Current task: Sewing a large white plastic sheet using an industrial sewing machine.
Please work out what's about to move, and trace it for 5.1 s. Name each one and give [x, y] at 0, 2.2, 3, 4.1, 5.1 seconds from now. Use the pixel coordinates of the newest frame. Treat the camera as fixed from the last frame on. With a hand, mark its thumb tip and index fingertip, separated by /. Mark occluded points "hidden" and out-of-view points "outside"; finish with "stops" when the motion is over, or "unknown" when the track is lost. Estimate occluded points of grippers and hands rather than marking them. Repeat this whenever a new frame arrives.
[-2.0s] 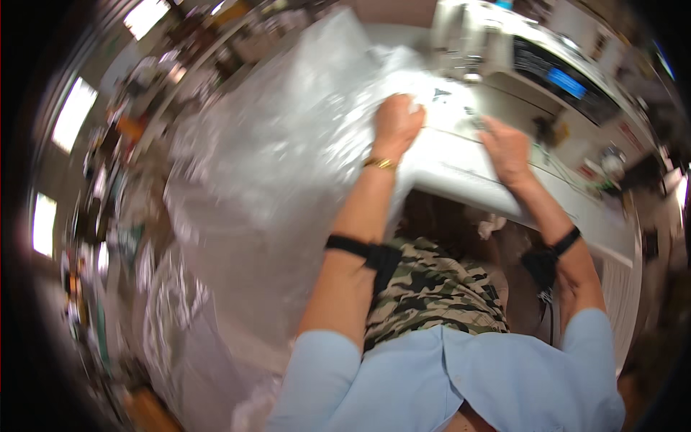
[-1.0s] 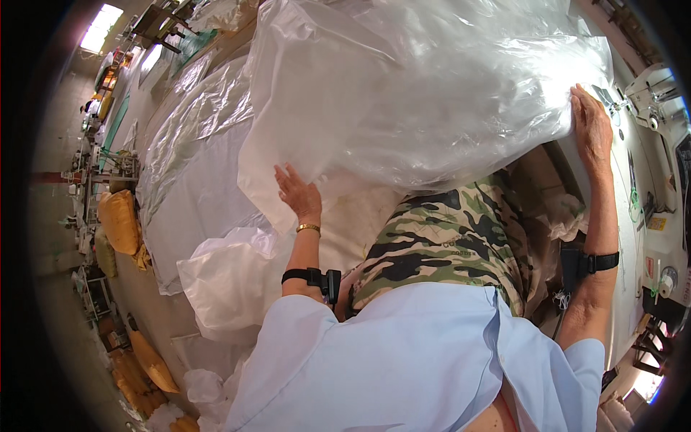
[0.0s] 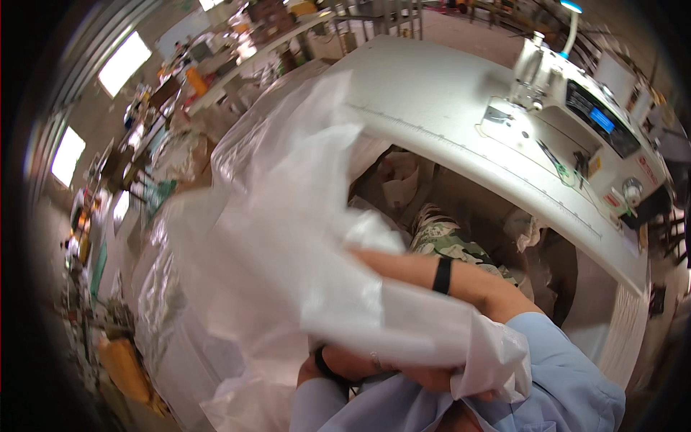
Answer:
white plastic sheet with clear liner: [292, 238] [251, 271] [344, 246] [440, 253] [501, 256]
right hand: [320, 206]/[304, 198] [344, 254]/[347, 253] [413, 198]/[413, 186] [508, 205]/[505, 199] [560, 335]/[577, 329]

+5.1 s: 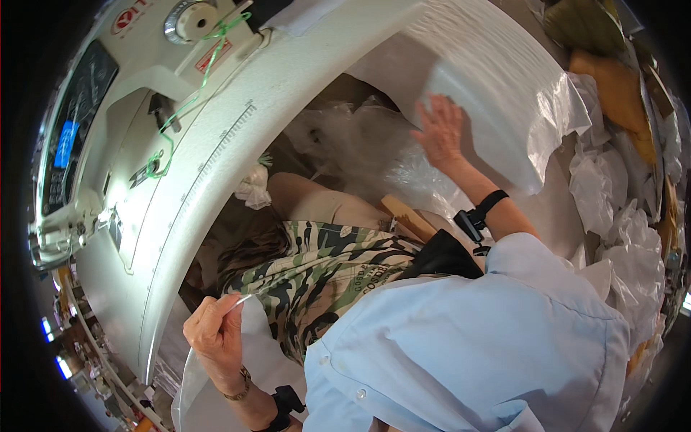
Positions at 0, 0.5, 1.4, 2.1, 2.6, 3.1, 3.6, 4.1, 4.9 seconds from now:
white plastic sheet with clear liner: [221, 383] [219, 362] [215, 374] [209, 373] [210, 380] [209, 377] [209, 375] [209, 378] [218, 377]
white woven plastic sheet: [486, 92] [488, 104] [486, 103] [482, 107] [485, 101] [487, 95] [485, 90] [477, 74] [343, 314]
left hand: [243, 297]/[234, 294] [234, 277]/[229, 275] [238, 288]/[234, 289] [247, 290]/[243, 289] [248, 291]/[244, 292] unknown
right hand: [416, 135]/[421, 109] [497, 185]/[506, 168] [501, 180]/[506, 178] [492, 179]/[489, 181] [506, 165]/[511, 152] [514, 145]/[516, 149] [512, 151]/[512, 154] [532, 116]/[530, 119] outside

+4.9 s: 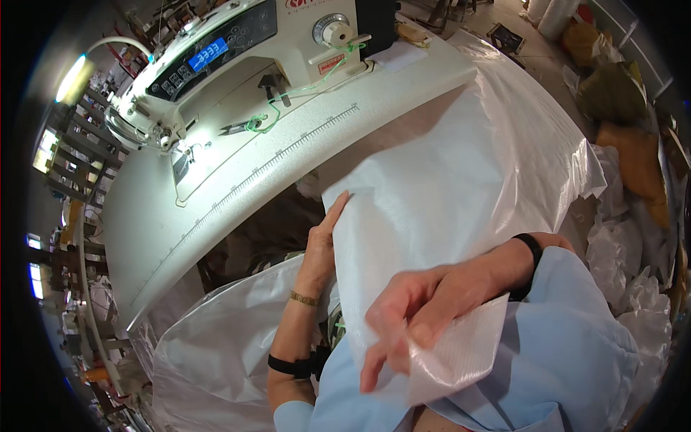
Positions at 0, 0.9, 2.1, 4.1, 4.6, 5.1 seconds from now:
white plastic sheet with clear liner: [221, 351] [221, 330] [283, 418] [225, 423] [218, 431] [287, 410]
white woven plastic sheet: [432, 205] [433, 210] [176, 277] [243, 327] [226, 335] [197, 334]
left hand: [353, 235]/[345, 196] [328, 228]/[330, 223] [125, 342]/[127, 350] [221, 290]/[222, 296] [185, 274]/[178, 287] [142, 302]/[123, 275]
right hand: [416, 349]/[406, 365] [306, 426]/outside [269, 125]/[268, 134] [251, 213]/[251, 218] [251, 209]/[243, 207] [213, 176]/[205, 179]

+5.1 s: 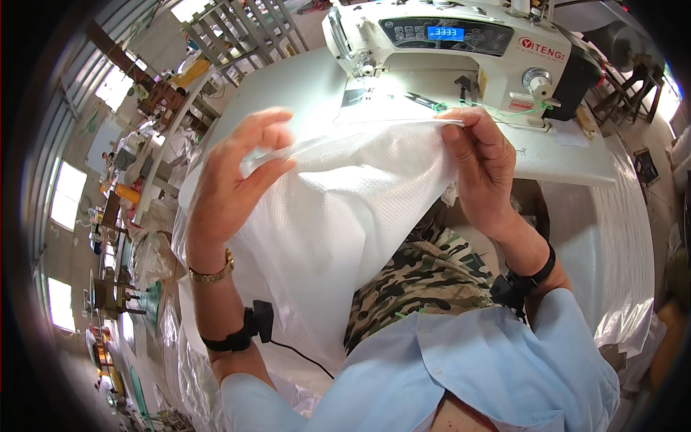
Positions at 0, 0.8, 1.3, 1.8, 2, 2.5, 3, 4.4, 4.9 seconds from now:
white plastic sheet with clear liner: [297, 335] [281, 309] [282, 308] [296, 328] [296, 327] [293, 325] [295, 320] [238, 308] [236, 308]
white woven plastic sheet: [329, 221] [319, 200] [304, 195] [307, 196] [303, 189] [305, 198] [318, 206] [371, 255] [371, 262]
left hand: [293, 162]/[289, 129] [287, 112]/[269, 125] [254, 116]/[246, 128] [245, 120]/[247, 142] [243, 118]/[247, 139] [240, 121]/[244, 141] [215, 143]/[208, 145] [387, 170]/[382, 185] [396, 163]/[391, 183]
right hand: [448, 128]/[438, 124] [364, 193]/[357, 184] [336, 238]/[348, 238] [323, 253]/[316, 225] [314, 222]/[299, 211] [334, 231]/[335, 242] [354, 159]/[367, 163] [397, 202]/[399, 208] [417, 209]/[406, 167]

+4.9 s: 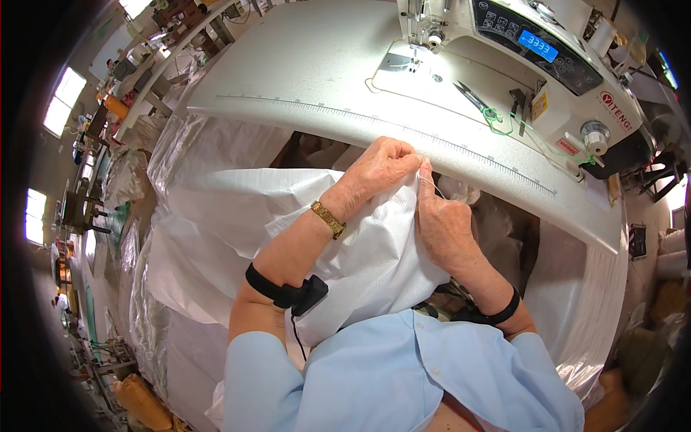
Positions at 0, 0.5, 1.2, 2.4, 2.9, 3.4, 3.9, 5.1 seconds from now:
white plastic sheet with clear liner: [200, 265] [192, 260] [192, 236] [195, 234] [194, 225] [199, 216] [201, 209] [203, 208]
white woven plastic sheet: [362, 254] [362, 216] [344, 163] [297, 157] [292, 149] [291, 139] [294, 130] [288, 126]
left hand: [422, 153]/[410, 173] [437, 114]/[426, 122] [423, 61]/[419, 76] [416, 119]/[411, 95] [405, 107]/[408, 86] [403, 97]/[405, 88] [406, 88]/[404, 83] [391, 89]/[401, 79]
right hand: [427, 209]/[431, 161] [423, 149]/[416, 168] [423, 93]/[427, 72] [420, 97]/[421, 91] [414, 93]/[414, 84] [417, 85]/[419, 84] [430, 58]/[432, 54] [426, 56]/[429, 54]

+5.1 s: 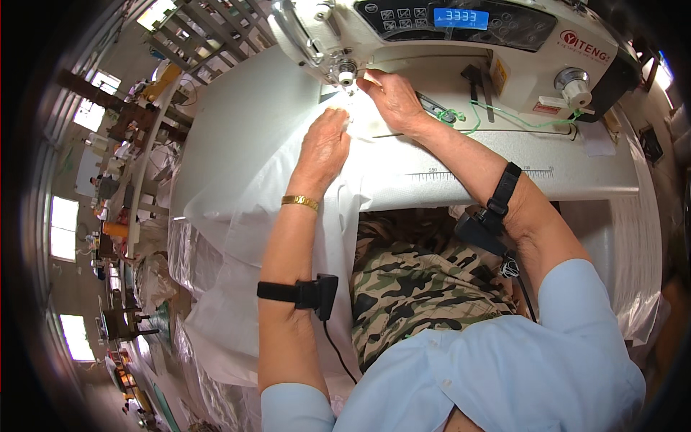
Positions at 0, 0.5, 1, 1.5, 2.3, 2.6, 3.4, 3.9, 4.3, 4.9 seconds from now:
white plastic sheet with clear liner: [227, 319] [248, 341] [321, 379] [310, 419] [314, 390] [317, 365] [354, 297] [352, 282] [359, 282] [365, 278]
white woven plastic sheet: [265, 216] [291, 238] [283, 272] [262, 297] [288, 257] [289, 256] [287, 272] [279, 289] [284, 284] [294, 308]
left hand: [341, 133]/[346, 118] [351, 303]/[325, 289] [231, 409]/[221, 401] outside/[176, 400] [284, 325]/[274, 309] [275, 309]/[281, 307] [312, 339]/[306, 323] [314, 340]/[303, 327] [324, 339]/[313, 327] [335, 347]/[332, 346]
right hand: [358, 82]/[362, 75] [397, 227]/[399, 219] [316, 303]/[313, 306] [299, 299]/[308, 294] [311, 368]/[325, 352] [342, 259]/[343, 258] [380, 366]/[389, 365] [353, 330]/[347, 315] [336, 364]/[331, 347] [385, 287]/[389, 264]

